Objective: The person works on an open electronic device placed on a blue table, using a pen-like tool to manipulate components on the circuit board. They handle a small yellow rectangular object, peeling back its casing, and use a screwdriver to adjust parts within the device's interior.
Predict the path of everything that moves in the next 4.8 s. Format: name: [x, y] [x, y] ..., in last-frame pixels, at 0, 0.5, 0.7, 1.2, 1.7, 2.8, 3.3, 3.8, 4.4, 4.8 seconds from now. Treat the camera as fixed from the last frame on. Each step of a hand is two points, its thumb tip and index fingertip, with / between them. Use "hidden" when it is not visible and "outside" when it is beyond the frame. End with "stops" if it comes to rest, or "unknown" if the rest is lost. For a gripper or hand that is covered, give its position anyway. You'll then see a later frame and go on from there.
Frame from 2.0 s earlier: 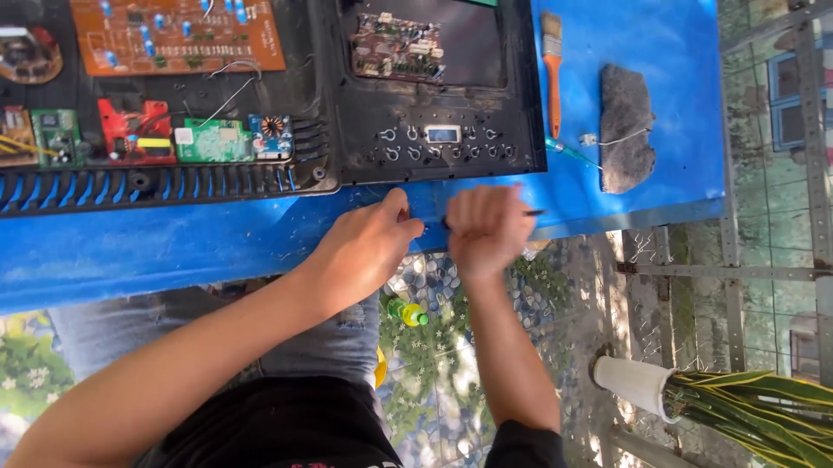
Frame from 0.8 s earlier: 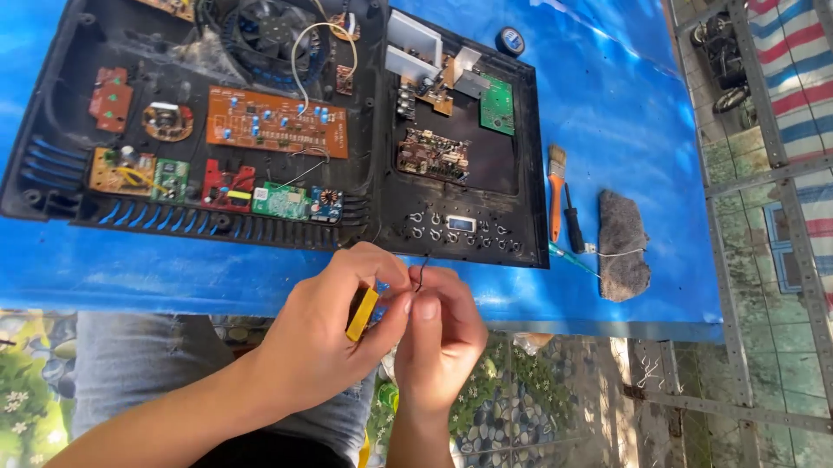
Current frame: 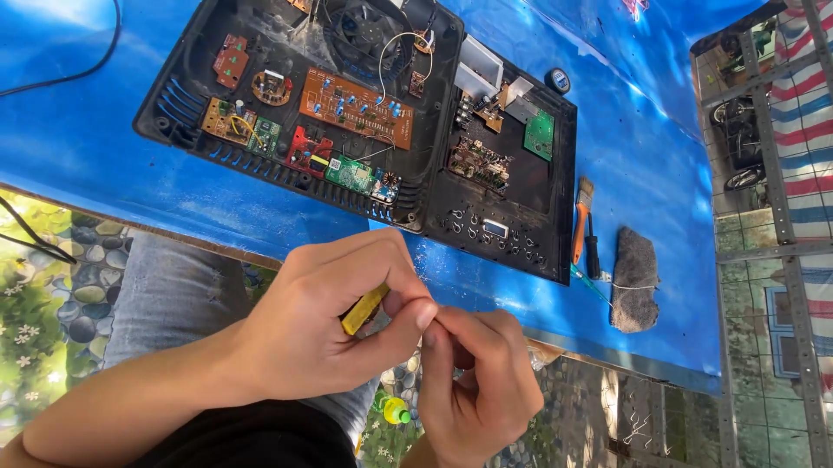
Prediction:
small yellow transformer: [364, 309] [336, 315] [335, 318] [332, 348] hidden [423, 77] [431, 261] [454, 239] [464, 118] [454, 52]
short thin black wire: [431, 316] [411, 379] [410, 383] [402, 390] hidden [505, 87] [527, 256] [547, 202] [532, 127] [522, 88]
left hand: [431, 305]/[417, 317] [410, 324]/[430, 317] [408, 327]/[416, 320] [407, 319]/[398, 324] [548, 231]/[543, 219] [496, 76]/[471, 87] [506, 248]/[516, 249] [501, 206]/[496, 215] [519, 123]/[532, 109] [513, 69]/[492, 53]
right hand: [432, 325]/[436, 314] [436, 342]/[435, 321] [433, 342]/[431, 326] [418, 334]/[425, 323] [568, 238]/[544, 235] [528, 88]/[509, 93] [535, 295]/[528, 262] [520, 268]/[529, 245] [525, 156]/[537, 139] [513, 119]/[532, 98]

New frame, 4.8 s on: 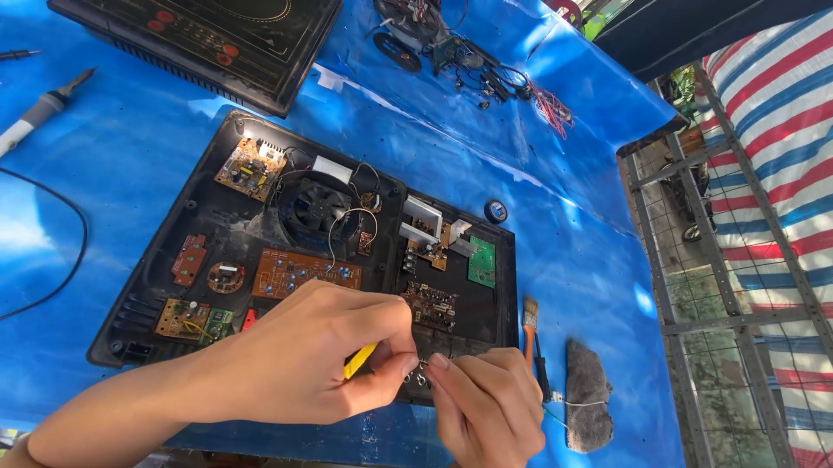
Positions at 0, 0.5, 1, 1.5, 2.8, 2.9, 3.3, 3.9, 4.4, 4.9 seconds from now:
small yellow transformer: [359, 359] [279, 241] [313, 229] [319, 236] [317, 236] [315, 235] [319, 237] [317, 239] [321, 240] [306, 241]
short thin black wire: [422, 364] [416, 315] [349, 289] [352, 285] [343, 277] [339, 279] hidden hidden hidden [348, 283]
left hand: [409, 363]/[389, 361] [245, 260]/[328, 225] [225, 191]/[365, 195] [232, 209]/[369, 197] [249, 273]/[337, 164] [245, 273]/[334, 165] [263, 269]/[342, 168] [283, 275]/[341, 169] [289, 279]/[347, 179] [236, 268]/[338, 172]
right hand: [423, 370]/[434, 361] [441, 308]/[449, 308] [362, 287]/[367, 274] [362, 287]/[363, 275] [343, 279]/[352, 274] [338, 283]/[349, 276] [344, 274]/[351, 273] [344, 283]/[351, 283] [343, 278]/[351, 279] [342, 290]/[362, 278]

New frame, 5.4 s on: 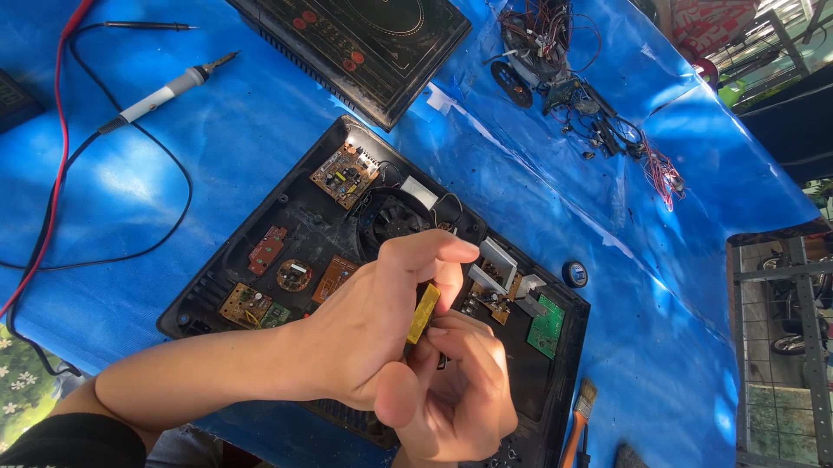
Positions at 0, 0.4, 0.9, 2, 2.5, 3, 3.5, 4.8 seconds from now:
small yellow transformer: [423, 313] [426, 316] [424, 328] [490, 346] [502, 346] [500, 367] [499, 373] [483, 379]
left hand: [430, 368]/[459, 248] [418, 379]/[459, 250] [401, 413]/[467, 267] [492, 401]/[530, 277] [488, 382]/[519, 265] [473, 408]/[500, 274] [482, 409]/[519, 295] [455, 414]/[502, 283]
right hand: [424, 346]/[435, 338] [422, 356]/[430, 345] [409, 429]/[430, 361] [503, 374]/[509, 370] [510, 383]/[517, 373] [494, 399]/[494, 394] [499, 404]/[508, 396] [476, 399]/[481, 393]

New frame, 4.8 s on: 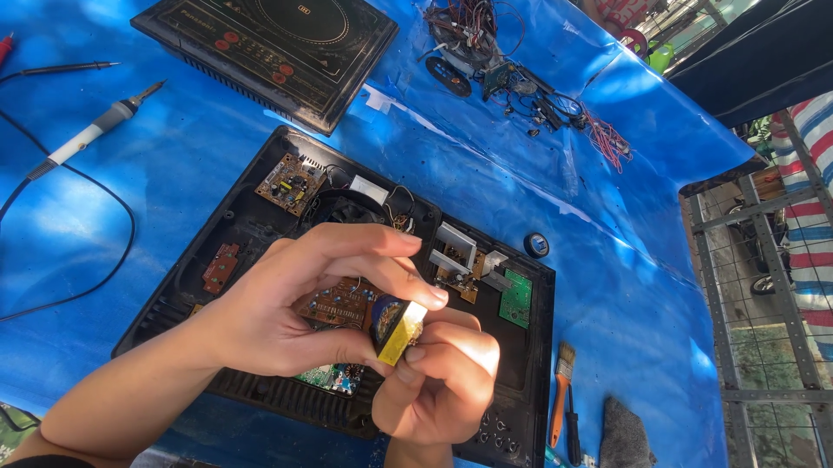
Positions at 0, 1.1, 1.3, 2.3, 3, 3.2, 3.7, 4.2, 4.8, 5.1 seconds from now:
small yellow transformer: [400, 331] [404, 320] [403, 331] [398, 328] [285, 246] [261, 242] [254, 244] [266, 252] [267, 253] hidden
short thin black wire: hidden hidden hidden [432, 352] [312, 294] [307, 279] [294, 270] [279, 267] [279, 267] [277, 283]
left hand: [380, 370]/[403, 240] [388, 356]/[415, 235] [379, 365]/[412, 239] [383, 374]/[405, 233] [299, 279]/[250, 166] [264, 275]/[264, 183] [239, 256]/[277, 222] [245, 260]/[274, 249] [227, 262]/[278, 249] [240, 253]/[272, 251]
right hand: [410, 358]/[418, 353] [411, 347]/[420, 344] [403, 360]/[416, 363] [413, 353]/[448, 340] [302, 306]/[303, 305] [304, 293]/[310, 299] [300, 286]/[303, 283] [278, 315]/[276, 281] [285, 316]/[285, 282] [254, 300]/[266, 292]

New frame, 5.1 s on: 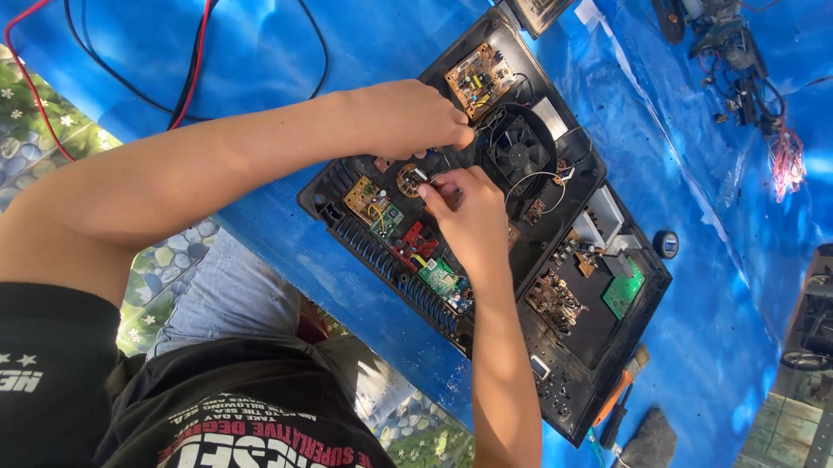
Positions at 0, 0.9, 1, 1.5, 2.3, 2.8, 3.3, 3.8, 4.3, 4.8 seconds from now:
short thin black wire: [436, 178] [456, 156] [457, 156] [442, 200] [434, 178] [429, 181] stops
left hand: [414, 134]/[444, 145] [389, 151]/[450, 141] [417, 143]/[459, 143] [418, 204]/[423, 188] [419, 173]/[410, 177] [418, 183]/[402, 164] [406, 190]/[409, 167] stops
right hand: [423, 189]/[433, 185] [449, 164]/[445, 173] [452, 164]/[446, 172] [455, 158]/[447, 167] [437, 190]/[441, 179] [441, 187]/[444, 191] [441, 191]/[439, 190] [436, 192]/[432, 189] [436, 193]/[433, 194] [434, 190]/[427, 188]

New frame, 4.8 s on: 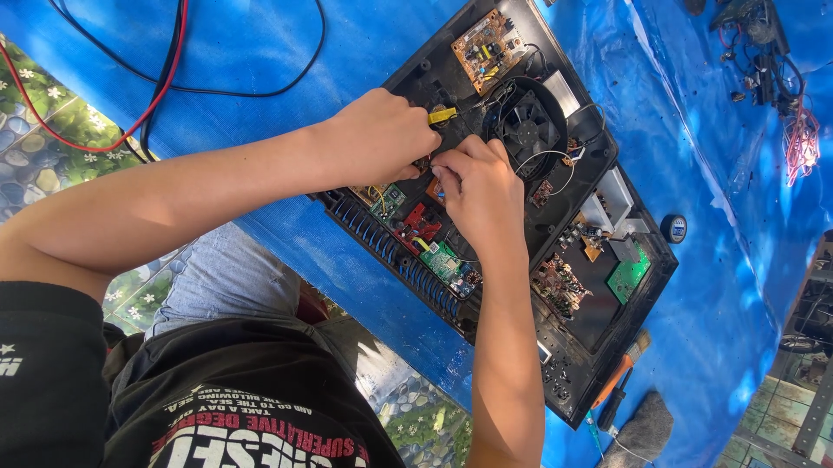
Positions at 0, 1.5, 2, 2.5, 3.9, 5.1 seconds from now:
left hand: [412, 172]/[413, 150] [409, 172]/[412, 153] [409, 173]/[415, 154] [406, 166]/[413, 152] [392, 140]/[397, 154] [409, 153]/[411, 155]
right hand: [441, 171]/[434, 169] [448, 168]/[447, 172] [434, 172]/[437, 172] [435, 171]/[438, 173] [436, 166]/[443, 169] [529, 262]/[523, 261]

